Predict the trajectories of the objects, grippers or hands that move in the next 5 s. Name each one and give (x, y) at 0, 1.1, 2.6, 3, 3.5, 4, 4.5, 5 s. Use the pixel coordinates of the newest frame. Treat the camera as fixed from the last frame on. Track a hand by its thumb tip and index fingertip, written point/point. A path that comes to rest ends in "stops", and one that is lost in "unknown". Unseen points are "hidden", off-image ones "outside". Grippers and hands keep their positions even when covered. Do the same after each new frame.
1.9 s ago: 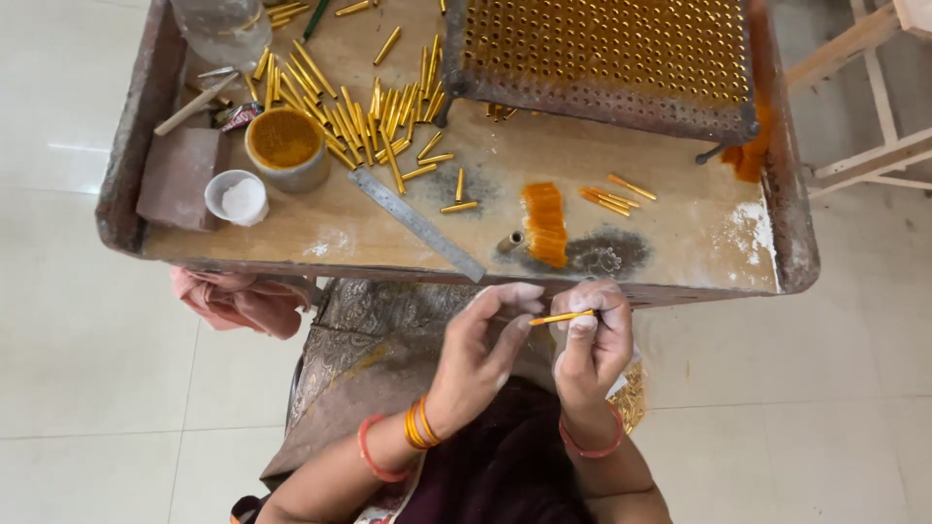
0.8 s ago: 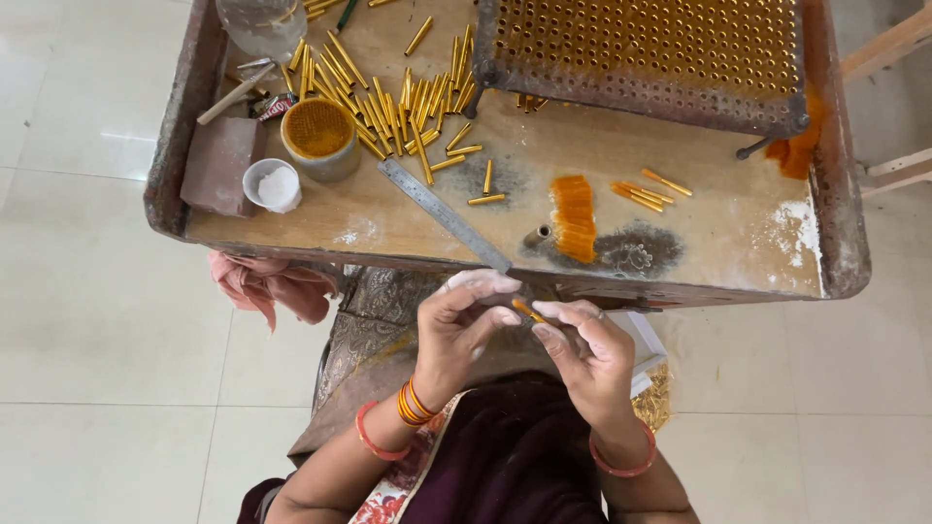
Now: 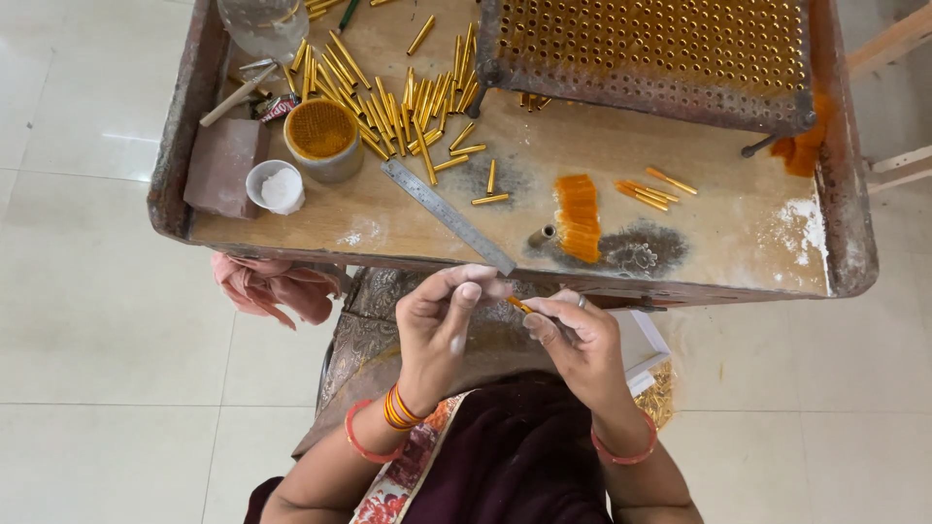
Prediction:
gold ferrule with orange bristles: (523, 307) (514, 278) (581, 283) (652, 206) stops
gold metal ferrule tube: (491, 199) (491, 199) (491, 199) (498, 189) (568, 288) (580, 295) (539, 245) (541, 290)
small tuft of orange bristles: hidden hidden hidden hidden hidden (589, 238) (572, 267) (562, 304)
left hand: (473, 283)/(485, 273) (485, 287)/(461, 251) (489, 249)/(498, 241) (501, 197)/(489, 186) (560, 299)/(571, 280) (573, 305)/(582, 248) (537, 291)/(537, 250) (538, 286)/(549, 294)
right hand: (528, 320)/(525, 303) (517, 293)/(518, 273) (595, 295)/(601, 276) (607, 228)/(610, 216) (596, 220)/(601, 209) (599, 222)/(602, 212) (589, 277)/(591, 267) (546, 328)/(563, 289)

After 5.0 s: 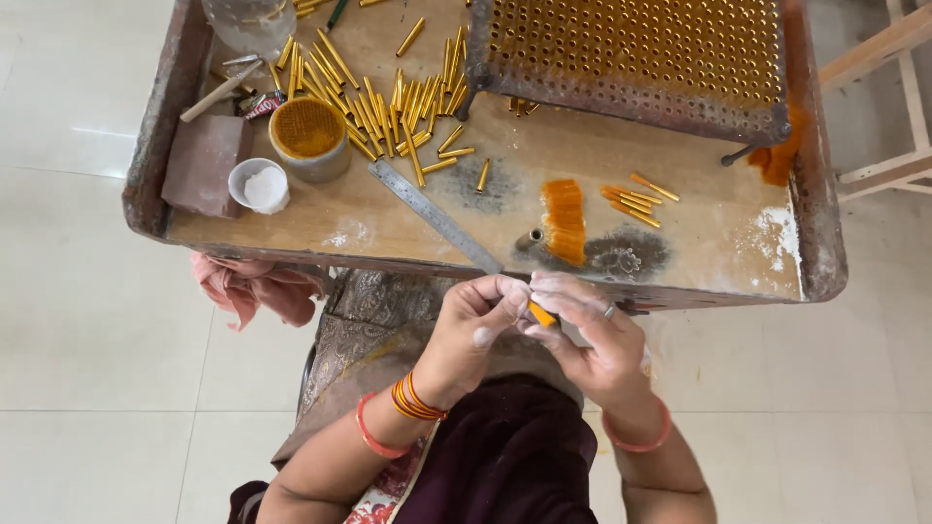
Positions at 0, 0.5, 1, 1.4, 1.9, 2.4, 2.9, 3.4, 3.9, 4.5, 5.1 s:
gold metal ferrule tube: (521, 298) (520, 305) (520, 305) (519, 302) (513, 294) (543, 256) (559, 320) (568, 313) (527, 314) (530, 328) (522, 336)
small tuft of orange bristles: (542, 313) (560, 302) (549, 306) (530, 303) (531, 310) (532, 317) (534, 324) (524, 310) (514, 297) (532, 314) (529, 312)
left hand: (519, 294)/(530, 302) (503, 304)/(494, 269) (509, 309)/(511, 296) (506, 305)/(506, 293) (504, 302)/(497, 291) (499, 308)/(523, 325) (522, 316)/(532, 304) (542, 329)/(535, 316) (524, 322)/(536, 313) (528, 337)/(534, 327) (524, 334)/(537, 317)
right hand: (526, 337)/(542, 298) (565, 303)/(563, 299) (548, 304)/(551, 298) (530, 311)/(539, 289) (514, 306)/(525, 274) (537, 259)/(543, 252) (568, 319)/(567, 313) (585, 312)/(584, 304) (531, 336)/(547, 327) (540, 316)/(542, 313) (577, 298)/(574, 303)

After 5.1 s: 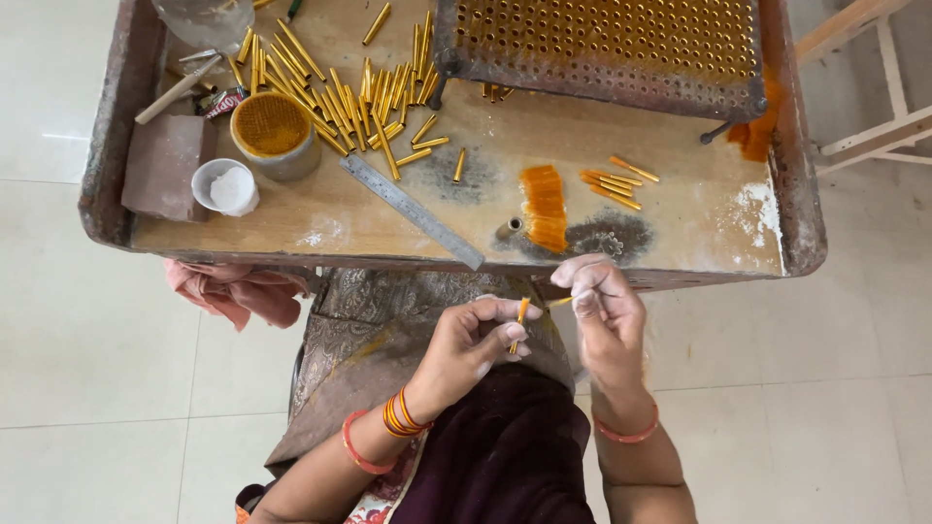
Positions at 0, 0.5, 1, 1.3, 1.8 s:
gold metal ferrule tube: (518, 330) (509, 306) (553, 267) (544, 258) (554, 279)
small tuft of orange bristles: (524, 306) (480, 304) (536, 267) (535, 273) (534, 284)
left hand: (520, 328)/(533, 311) (500, 312)/(501, 297) (511, 319)/(501, 272) (511, 327)/(508, 313) (539, 362)/(539, 357)
right hand: (573, 292)/(571, 297) (557, 278)/(559, 278) (554, 263)/(563, 257) (536, 260)/(546, 251) (565, 279)/(570, 266)

